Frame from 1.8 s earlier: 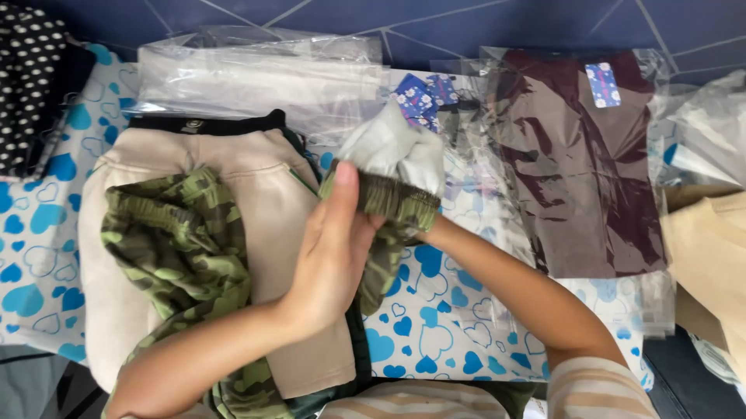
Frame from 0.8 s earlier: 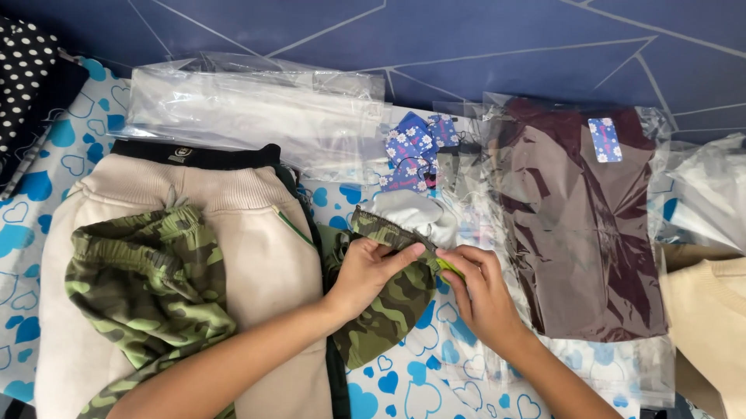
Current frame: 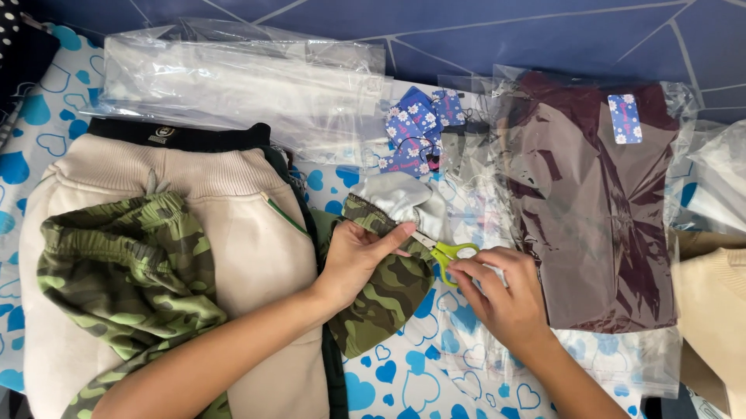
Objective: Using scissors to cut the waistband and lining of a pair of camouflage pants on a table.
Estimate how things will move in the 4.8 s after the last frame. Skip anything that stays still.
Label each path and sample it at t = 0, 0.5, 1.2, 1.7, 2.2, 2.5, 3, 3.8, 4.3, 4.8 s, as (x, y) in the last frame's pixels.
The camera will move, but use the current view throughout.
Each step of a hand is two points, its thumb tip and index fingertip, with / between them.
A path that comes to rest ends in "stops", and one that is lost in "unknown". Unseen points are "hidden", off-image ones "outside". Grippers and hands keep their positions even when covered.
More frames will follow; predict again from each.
green-handled scissors: (441, 250) (456, 251) (474, 250) (467, 256) (477, 249) (473, 251) (463, 261) (471, 253) (464, 262) (473, 253)
left hand: (410, 231)/(406, 243) (416, 251)/(417, 241) (419, 250)/(416, 255) (422, 255)/(418, 260) (421, 258)/(419, 260) (419, 253)/(391, 256) (426, 260)/(392, 258) (419, 258)/(418, 252) (429, 263)/(411, 264) (430, 266)/(402, 268)
right hand: (453, 269)/(460, 259) (464, 265)/(468, 245) (490, 264)/(467, 250) (476, 270)/(464, 260) (485, 260)/(465, 251) (482, 263)/(461, 254) (468, 269)/(458, 262) (481, 265)/(459, 257) (468, 272)/(458, 264) (479, 263)/(458, 252)

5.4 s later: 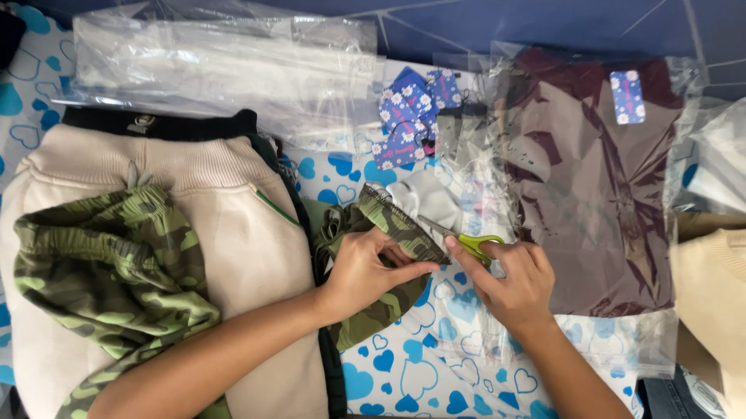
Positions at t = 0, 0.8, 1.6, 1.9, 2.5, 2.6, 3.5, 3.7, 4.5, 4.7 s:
left hand: (430, 268)/(403, 255) (430, 269)/(402, 253) (420, 254)/(413, 243) (412, 243)/(404, 241) (411, 242)/(408, 240) (413, 244)/(411, 243) (421, 252)/(403, 247) (423, 253)/(402, 247) (427, 267)/(412, 251) (430, 268)/(417, 252)
right hand: (476, 258)/(451, 245) (474, 248)/(456, 235) (468, 265)/(457, 254) (479, 254)/(465, 244) (477, 247)/(460, 241) (467, 260)/(459, 252) (472, 252)/(457, 242) (464, 258)/(447, 250) (467, 253)/(452, 242) (458, 265)/(448, 257)

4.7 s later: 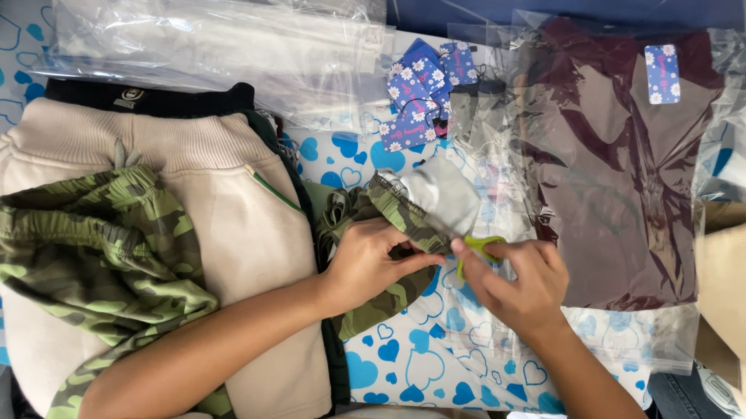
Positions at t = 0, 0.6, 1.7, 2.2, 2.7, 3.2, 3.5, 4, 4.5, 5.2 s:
camouflage garment with white lining: (396, 235) (391, 242) (376, 220) stops
green-handled scissors: (466, 243) (462, 292) (480, 230) (486, 232) (471, 249) (475, 235) (468, 242) (469, 251) (456, 249) (467, 245)
left hand: (441, 263)/(426, 245) (362, 198)/(381, 191) (422, 245)/(423, 227) (424, 246)/(424, 225) (430, 256)/(429, 232) (431, 256)/(429, 239) (432, 259)/(425, 235) (432, 264)/(425, 236) (429, 264)/(425, 247) (432, 256)/(425, 233)
right hand: (470, 260)/(460, 252) (447, 307)/(450, 263) (480, 241)/(472, 235) (488, 239)/(475, 237) (472, 255)/(469, 257) (482, 246)/(460, 239) (469, 252)/(456, 249) (474, 248)/(460, 249) (465, 259)/(448, 254) (479, 251)/(456, 249)

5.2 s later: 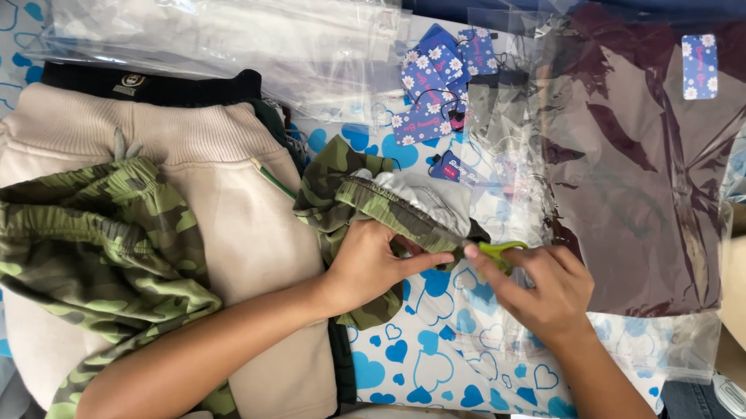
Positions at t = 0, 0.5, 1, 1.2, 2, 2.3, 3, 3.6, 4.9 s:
camouflage garment with white lining: (382, 221) (382, 221) (383, 220) (383, 220) (389, 221) (388, 221) (390, 211) (400, 225) (386, 223)
green-handled scissors: (484, 249) (487, 256) (478, 254) (487, 259) (475, 260) (474, 268) (508, 228) (490, 236) (481, 265)
left hand: (447, 260)/(440, 236) (446, 261)/(444, 241) (446, 259)/(442, 235) (446, 259)/(445, 235) (433, 268)/(438, 250) (431, 265)/(419, 258) (437, 281)/(417, 254) (430, 275)/(426, 211) (370, 208)/(376, 213)
right hand: (497, 255)/(473, 253) (486, 255)/(476, 254) (476, 259)/(470, 260) (484, 254)/(476, 257) (471, 269)/(467, 267) (470, 277)/(468, 270) (495, 244)/(511, 208) (465, 255)/(496, 215) (467, 287)/(466, 240)

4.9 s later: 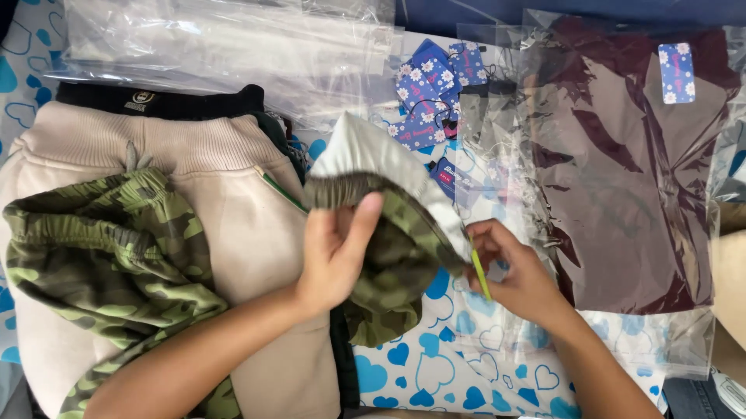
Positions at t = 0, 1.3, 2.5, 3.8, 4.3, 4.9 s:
camouflage garment with white lining: (385, 227) (400, 237) (404, 233) (404, 239) (402, 241) (405, 236)
green-handled scissors: (478, 265) (488, 231) (488, 245) (488, 245) (472, 250) (485, 253)
left hand: (369, 212)/(375, 217) (403, 207)/(407, 185) (427, 243)/(413, 229) (440, 258)/(405, 248) (440, 259)/(414, 248) (432, 250)/(417, 237)
right hand: (465, 287)/(462, 241) (501, 236)/(478, 231) (489, 253)/(481, 249) (489, 248)/(475, 238) (478, 263)/(463, 255) (491, 257)/(478, 250)

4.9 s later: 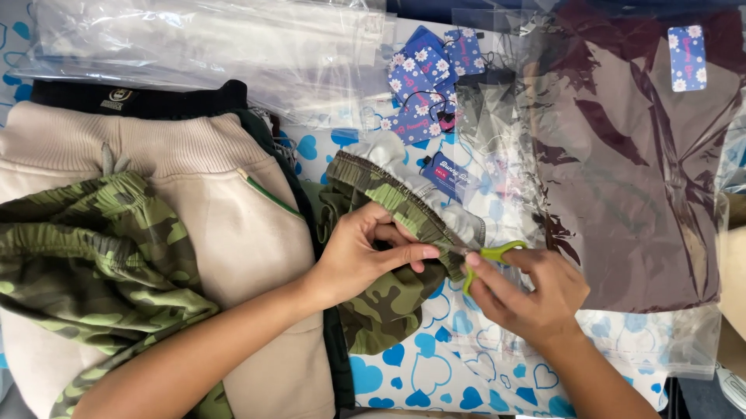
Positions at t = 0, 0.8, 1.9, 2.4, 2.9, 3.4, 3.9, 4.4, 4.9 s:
camouflage garment with white lining: (396, 237) (394, 240) (393, 245) (392, 247) (392, 245) (382, 242) (371, 251) (372, 216) (375, 218)
green-handled scissors: (480, 255) (476, 246) (475, 240) (471, 262) (479, 239) (448, 287) (496, 241) (477, 233) (479, 234)
left hand: (424, 252)/(409, 239) (430, 266)/(413, 254) (435, 271)/(415, 248) (431, 272)/(431, 246) (442, 286)/(419, 258) (435, 278)/(433, 259) (369, 289)/(373, 257) (408, 241)/(412, 217) (413, 243)/(419, 232)
right hand: (486, 257)/(472, 252) (477, 253)/(462, 250) (474, 253)/(459, 243) (475, 262)/(460, 256) (481, 247)/(474, 229) (444, 287)/(459, 252) (503, 285)/(486, 235) (474, 253)/(491, 224) (481, 244)/(470, 230)

